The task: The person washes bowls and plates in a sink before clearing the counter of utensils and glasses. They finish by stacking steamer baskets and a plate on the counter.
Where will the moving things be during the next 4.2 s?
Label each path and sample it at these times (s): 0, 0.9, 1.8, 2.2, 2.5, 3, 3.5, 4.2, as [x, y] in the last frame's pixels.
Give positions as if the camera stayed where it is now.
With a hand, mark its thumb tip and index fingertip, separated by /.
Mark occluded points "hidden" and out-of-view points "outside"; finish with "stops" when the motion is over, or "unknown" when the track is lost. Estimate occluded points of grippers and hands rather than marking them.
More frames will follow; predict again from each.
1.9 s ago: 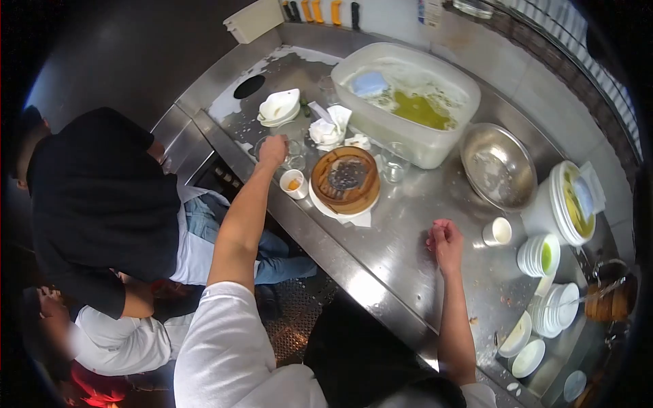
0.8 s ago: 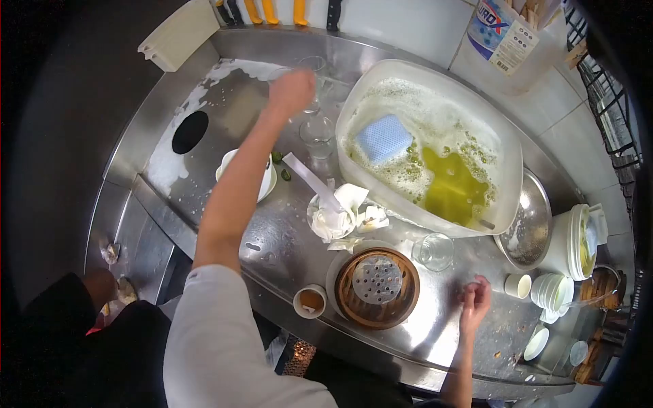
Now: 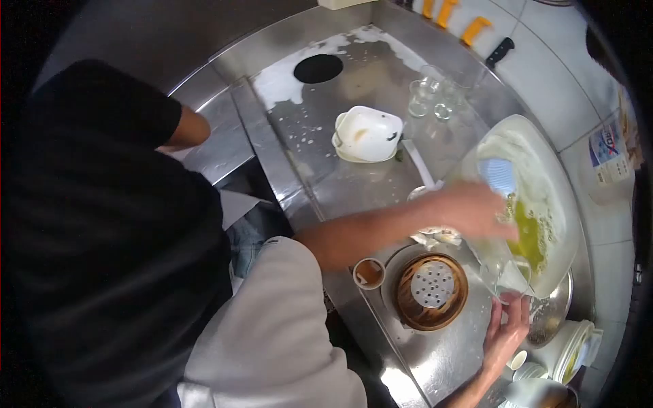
bamboo steamer basket: [431, 292] [431, 292] [428, 289] [428, 290] [448, 335] [469, 394] [474, 398] [474, 398]
perforated metal steamer liner: [433, 285] [435, 284] [430, 283] [427, 279] [450, 327] [472, 390] [478, 398] [478, 398]
round white plate with yellow speck: [418, 289] [418, 289] [418, 289] [416, 290] [434, 330] [458, 387] [463, 394] [463, 394]
stack of square white dishes: [367, 135] [367, 135] [387, 169] [400, 182] [419, 210] [460, 295] [469, 342] [469, 342]
clear drinking glass: [507, 277] [417, 96] stops
white cup with tea: [368, 273] [368, 273] [368, 273] [368, 273] [368, 273] [368, 273] [368, 273] [416, 276]
small white bowl: [422, 212] [422, 212] [422, 212] [435, 221] [450, 251] [490, 315] [503, 334] [506, 335]
wad of used napkins: [436, 210] [436, 210] [436, 210] [448, 220] [461, 249] [499, 312] [510, 329] [511, 329]
flat white paper napkin: [421, 331] [421, 331] [421, 331] [413, 332] [427, 360] [443, 395] outside hidden
left hand: [499, 215]/[484, 205] [426, 119]/[420, 118] [366, 160]/[370, 150] [378, 172]/[383, 161] [399, 196]/[407, 181] [443, 277]/[454, 264] [445, 319]/[452, 307] [420, 303]/[424, 288]
right hand: [498, 303]/[504, 298] [454, 299]/[464, 286] [463, 310]/[455, 306] [439, 318]/[440, 315] [451, 357]/[451, 354] [470, 406]/[469, 402] outside [521, 353]/[526, 343]

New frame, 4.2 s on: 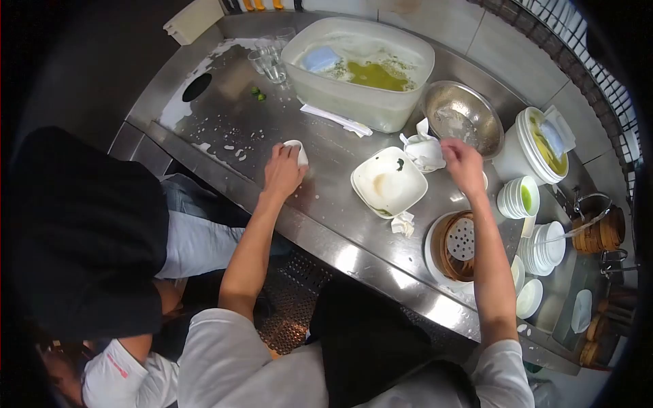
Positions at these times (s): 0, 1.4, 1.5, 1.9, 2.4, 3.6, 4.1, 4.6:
small white bowl: [424, 155] [430, 159] [441, 141] [525, 196] stops
wad of used napkins: [423, 147] [455, 120] stops
small crumpled napkin: [403, 223] [403, 223] [403, 223] [406, 221] [476, 166] hidden hidden hidden
long white paper wrapper: [336, 119] [360, 136] [360, 138] [464, 98] [444, 125] hidden hidden hidden
left hand: [304, 166]/[297, 152] [345, 138]/[350, 132] [347, 137]/[351, 131] [446, 96]/[451, 83] [259, 48]/[259, 44] [265, 103]/[263, 98] [269, 90]/[266, 85] [473, 130]/[474, 118]
right hand: [447, 153]/[445, 143] [432, 133]/[438, 131] [448, 123]/[455, 122] [410, 213]/[414, 209] [474, 172]/[486, 160] unknown

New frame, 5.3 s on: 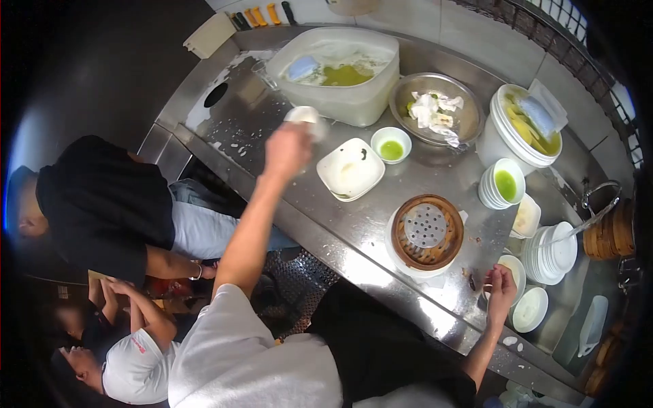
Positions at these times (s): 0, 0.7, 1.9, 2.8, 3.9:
stack of square white dishes: [350, 169] [350, 169] [393, 194] [530, 221] [525, 215]
white cup with tea: [273, 135] [265, 122] [264, 92] stops
empty white cup: [303, 121] [247, 120] [252, 92] stops
small white bowl with green sauce: [391, 146] [391, 146] [391, 146] [392, 143] [508, 181]
left hand: [308, 141]/[307, 135] [257, 120]/[258, 121] [375, 204]/[374, 199] [397, 163]/[392, 157] [397, 224]/[386, 215]
right hand: [497, 270]/[493, 267] [462, 272]/[458, 275] [471, 270]/[471, 251] [538, 227]/[538, 227] [477, 237]/[477, 224]

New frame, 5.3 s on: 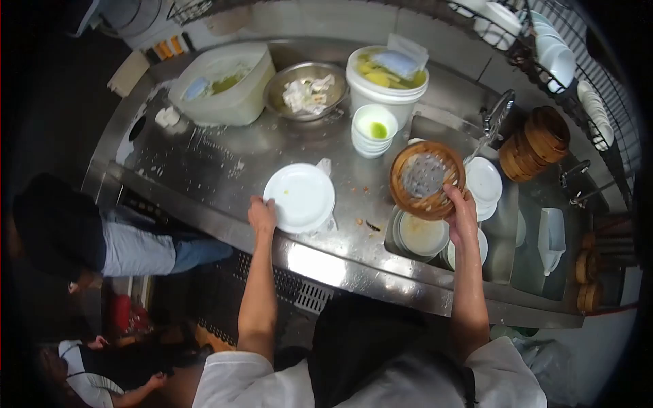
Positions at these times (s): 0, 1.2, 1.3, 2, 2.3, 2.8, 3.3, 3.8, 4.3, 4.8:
bamboo steamer basket: [426, 181] [363, 212] [363, 212] [363, 212] [363, 212] [363, 212] [363, 212] [363, 212] [376, 220] [471, 188]
perforated metal steamer liner: [423, 174] [357, 214] [357, 214] [357, 214] [353, 211] [438, 167] [454, 132] [406, 52] hidden hidden
round white plate with yellow speck: [299, 197] [247, 209] [243, 211] [288, 197] [296, 196] [298, 195] [297, 196] [299, 195] [296, 199] [395, 232]
round white plate: hidden [305, 196] [305, 196] [305, 196] [298, 200] [300, 198] [300, 199] [302, 197] [298, 202] [397, 237]
flat white paper napkin: [326, 222] [303, 196] [289, 164] [311, 94] stops
left hand: [271, 201]/[262, 201] [222, 232]/[217, 228] [220, 232]/[215, 226] [259, 199]/[253, 191] [266, 196]/[258, 188] [270, 197]/[261, 194] [270, 199]/[261, 196] [270, 199]/[261, 198] [268, 204]/[263, 205] [380, 247]/[370, 238]
right hand: [448, 188]/[448, 185] [296, 199]/[294, 194] [288, 165]/[290, 157] [357, 183]/[356, 173] [356, 216]/[362, 192] [445, 168]/[448, 167] [461, 131]/[470, 126] [408, 70]/[417, 64] [400, 217]/[400, 207] [492, 197]/[496, 196]

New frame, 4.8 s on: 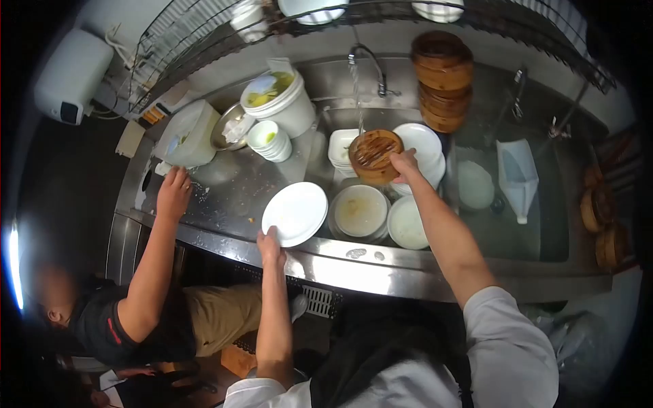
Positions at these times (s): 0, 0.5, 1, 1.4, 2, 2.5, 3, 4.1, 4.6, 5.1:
bamboo steamer basket: [377, 156] [459, 184] [594, 252] [588, 252] stops
round white plate with yellow speck: [295, 214] [357, 221] [431, 237] [540, 247] [568, 248] [563, 257] [560, 269] [546, 254] [552, 271] [548, 274]
round white plate: [296, 217] [356, 224] [427, 239] [528, 247] [554, 249] [548, 257] [546, 268] [532, 248] [538, 273] [535, 277]
left hand: [272, 226]/[270, 221] [343, 234]/[341, 227] [416, 249]/[410, 235] [532, 252]/[526, 247] [566, 241]/[557, 242] [529, 253]/[523, 247] [533, 257]/[523, 256] [535, 283]/[530, 273] [523, 271]/[518, 262] [518, 269]/[513, 257]
right hand: [392, 155]/[409, 154] [479, 194]/[494, 190] [593, 270]/[589, 273] [585, 270]/[583, 267] [576, 258]/[570, 249] [576, 260]/[566, 252] [574, 266]/[563, 259] [562, 254]/[548, 248] [564, 262]/[553, 259] [561, 265]/[548, 263]

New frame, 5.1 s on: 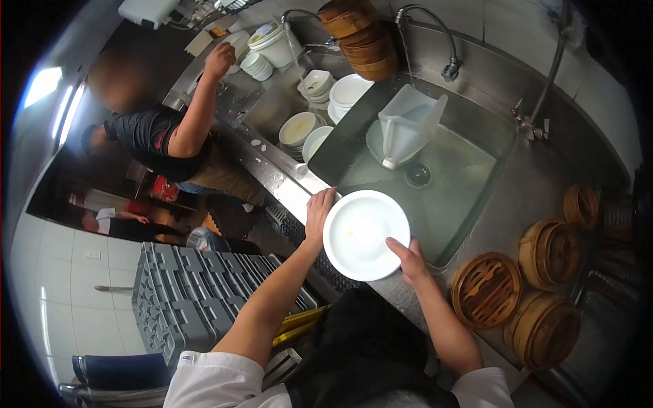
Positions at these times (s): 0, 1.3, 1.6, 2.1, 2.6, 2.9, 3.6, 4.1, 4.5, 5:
round white plate with yellow speck: [366, 235] [366, 234] [365, 234] [366, 235] [365, 235] [366, 234] [367, 234] [370, 227] [427, 204] [428, 206]
round white plate: [366, 238] [366, 236] [366, 237] [366, 237] [366, 238] [367, 237] [366, 237] [369, 229] [426, 205] [426, 206]
left hand: [340, 206]/[334, 188] [335, 206]/[329, 194] [332, 204]/[328, 195] [333, 205]/[329, 197] [333, 205]/[329, 196] [335, 205]/[329, 197] [334, 206]/[330, 196] [343, 213]/[336, 198] [435, 186]/[448, 188] [441, 169]/[447, 180]
right hand: [388, 239]/[388, 233] [388, 239]/[389, 232] [386, 239]/[386, 229] [386, 240]/[387, 228] [387, 239]/[385, 230] [388, 239]/[386, 232] [387, 240]/[386, 237] [391, 232]/[382, 232] [440, 222]/[424, 210] [436, 219]/[421, 212]

